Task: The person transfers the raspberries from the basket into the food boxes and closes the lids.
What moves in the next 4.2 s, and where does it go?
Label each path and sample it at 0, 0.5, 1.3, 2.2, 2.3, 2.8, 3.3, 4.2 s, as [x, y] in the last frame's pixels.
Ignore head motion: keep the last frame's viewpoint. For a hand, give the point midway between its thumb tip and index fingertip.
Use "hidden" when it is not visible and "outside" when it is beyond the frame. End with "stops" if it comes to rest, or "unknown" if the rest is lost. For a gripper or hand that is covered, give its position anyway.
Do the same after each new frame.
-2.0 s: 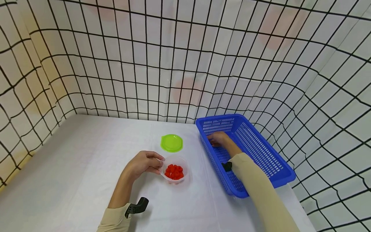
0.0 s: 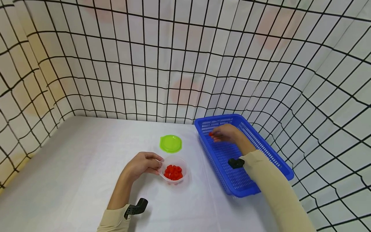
red raspberry: [211, 135] [207, 132] [188, 147] [174, 166] [174, 166] hidden hidden hidden
left hand: [164, 161] [164, 161] [164, 161] [164, 161] [164, 161] [164, 161] [165, 161] [157, 153]
right hand: [214, 132] [210, 131] [190, 145] [177, 164] [177, 164] [177, 165] [177, 163] [200, 142]

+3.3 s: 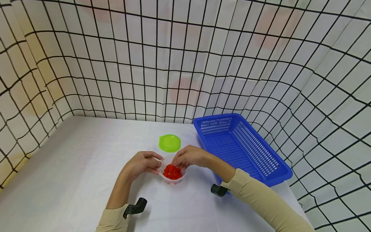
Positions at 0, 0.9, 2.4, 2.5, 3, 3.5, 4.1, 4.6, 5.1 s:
round green lid: [170, 143] [170, 143] [170, 143] [170, 144] [169, 144] [170, 143] [169, 142] [167, 140] [169, 135]
left hand: [164, 160] [156, 153] [162, 138] [162, 139] [162, 139] [163, 139] [161, 136] stops
right hand: [176, 163] [198, 141] [182, 138] [182, 138] [182, 138] [182, 137] stops

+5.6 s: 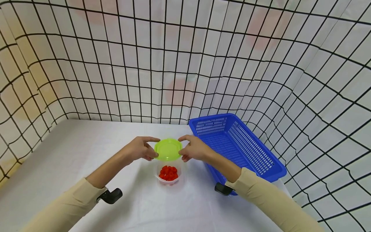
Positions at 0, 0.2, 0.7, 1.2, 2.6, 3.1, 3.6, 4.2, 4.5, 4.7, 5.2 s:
round green lid: [168, 150] [168, 156] [168, 166] [169, 168] [169, 168] [168, 168] [168, 168] [169, 168] [169, 169] [169, 169] hidden
left hand: [162, 147] [163, 154] [163, 164] [163, 166] [163, 166] [163, 166] [163, 166] [168, 168] stops
right hand: [181, 146] [181, 153] [181, 163] [182, 165] [182, 166] [182, 166] [182, 166] [177, 167] stops

